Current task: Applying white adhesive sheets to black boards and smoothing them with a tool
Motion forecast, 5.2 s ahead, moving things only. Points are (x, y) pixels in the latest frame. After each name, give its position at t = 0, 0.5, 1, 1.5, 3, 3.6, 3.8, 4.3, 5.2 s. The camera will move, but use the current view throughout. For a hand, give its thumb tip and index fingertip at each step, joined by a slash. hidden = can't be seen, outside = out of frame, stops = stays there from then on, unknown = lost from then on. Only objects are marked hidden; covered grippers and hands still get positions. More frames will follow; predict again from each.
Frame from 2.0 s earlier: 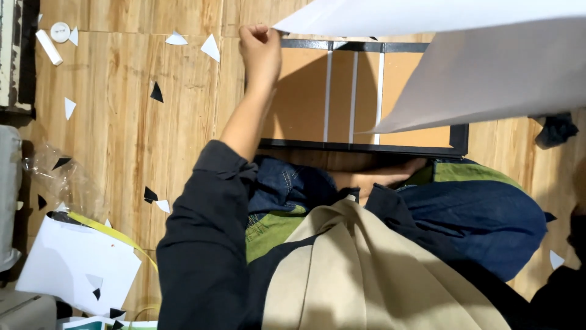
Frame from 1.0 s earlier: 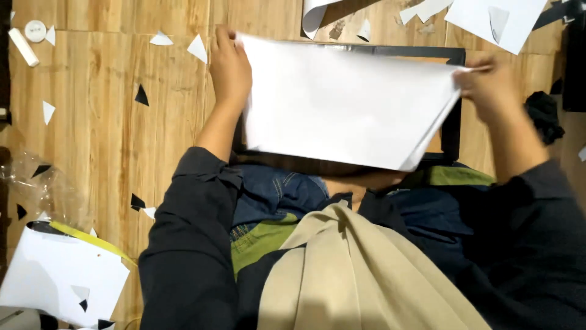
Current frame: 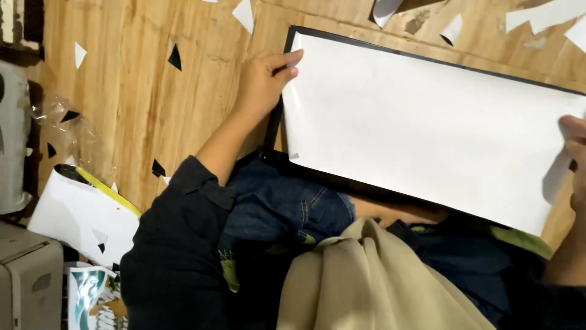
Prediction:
white adhesive sheet: (426, 128) (420, 126) (410, 127) (400, 123) stops
black cloth: outside outside outside outside outside (370, 120) (356, 114) (496, 143) (411, 200)
left hand: (295, 70)/(298, 49) (290, 66)/(297, 43) (285, 65)/(291, 42) (283, 65)/(290, 44) (373, 107)/(383, 61) (328, 75)/(338, 31) (325, 80)/(339, 34) (348, 93)/(350, 50) (354, 98)/(353, 49)

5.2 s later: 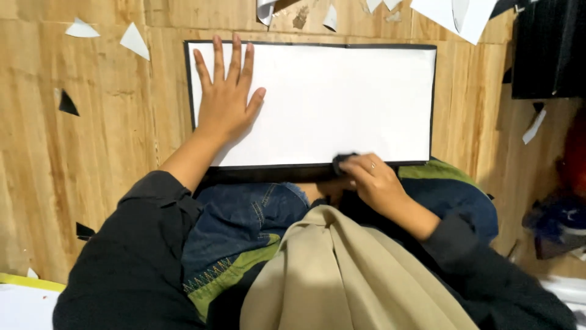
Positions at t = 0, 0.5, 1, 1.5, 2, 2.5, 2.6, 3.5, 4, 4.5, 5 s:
black cloth: (346, 165) (317, 65) (296, 128) (294, 156) (256, 84) (217, 97) (231, 156) (418, 67) (400, 111) (476, 114) (477, 125)
left hand: (266, 89)/(250, 45) (265, 89)/(248, 46) (213, 69)/(196, 33) (204, 64)/(191, 26) (192, 93)/(189, 56) (157, 82)/(195, 57) (147, 79)/(198, 57) (222, 84)/(221, 50) (231, 89)/(221, 50) (230, 93)/(219, 52) (225, 88)/(214, 46)
right hand: (357, 167)/(343, 159) (322, 62)/(316, 58) (299, 124)/(288, 119) (292, 155)/(283, 151) (247, 116)/(244, 80) (208, 123)/(192, 106) (202, 171)/(189, 159) (400, 76)/(422, 61) (383, 136)/(396, 124) (497, 89)/(496, 104) (537, 93)/(553, 91)

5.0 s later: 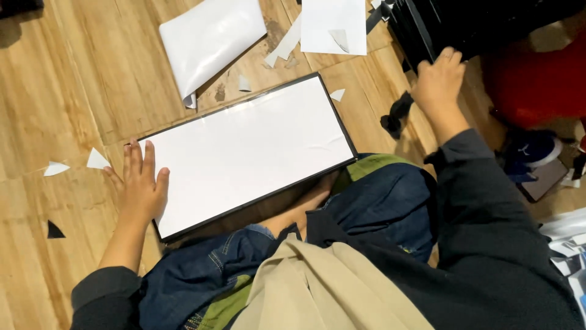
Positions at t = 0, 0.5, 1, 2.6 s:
left hand: (164, 169)/(147, 142) (165, 167)/(148, 142) (163, 168)/(148, 143) (192, 103)/(167, 86)

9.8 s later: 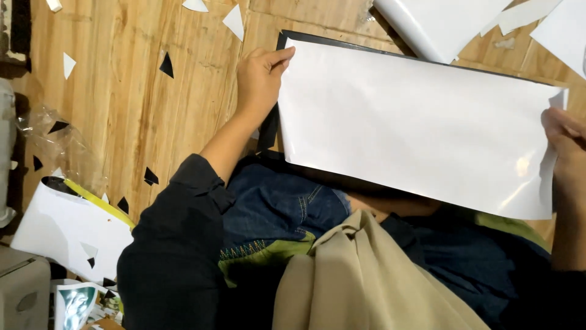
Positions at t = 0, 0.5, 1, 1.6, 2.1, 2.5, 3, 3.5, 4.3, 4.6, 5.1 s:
black cloth: (579, 187) (579, 187) (579, 187) (579, 187) (579, 187) (579, 187) (553, 191) (497, 132) (421, 172) (414, 74) (382, 170)
white adhesive sheet: (419, 126) (407, 124) (383, 121) (384, 118) (387, 117) (395, 112) (389, 114) stops
left hand: (285, 61)/(294, 50) (282, 56)/(288, 43) (280, 53)/(285, 43) (280, 54)/(287, 44) (278, 59)/(287, 44) (278, 137)/(280, 46) (421, 135)/(441, 95) (368, 107)/(378, 63) (338, 94)/(342, 47) (336, 96)/(340, 49) (308, 58)/(286, 20)
right hand: (548, 124)/(550, 112) (534, 126)/(540, 105) (537, 122)/(542, 101) (536, 120)/(542, 97) (526, 125)/(537, 99) (499, 197)/(558, 123) (539, 178)/(565, 179) (479, 161)/(483, 126) (398, 204)/(407, 170) (391, 96)/(405, 65) (373, 189)/(373, 161)

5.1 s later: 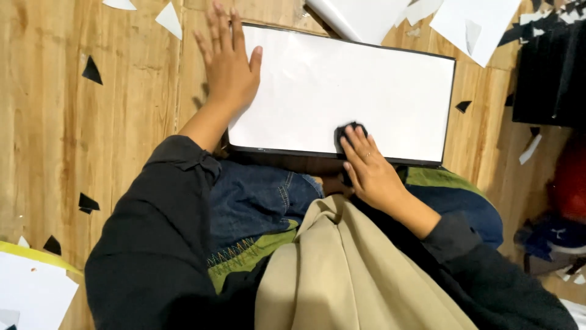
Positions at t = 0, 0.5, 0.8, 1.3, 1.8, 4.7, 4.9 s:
black cloth: (351, 140) (333, 85) (325, 141) (337, 67) (461, 86) (241, 142) (325, 106)
left hand: (263, 44)/(235, 7) (254, 45)/(238, 7) (249, 43)/(234, 10) (243, 39)/(227, 10) (245, 37)/(227, 7) (228, 26)/(224, 14) (239, 37)/(204, 17)
right hand: (343, 162)/(339, 136) (320, 110)/(322, 83) (328, 167)/(314, 147) (325, 99)/(329, 64) (464, 88)/(476, 70) (253, 167)/(234, 154) (328, 133)/(329, 94)

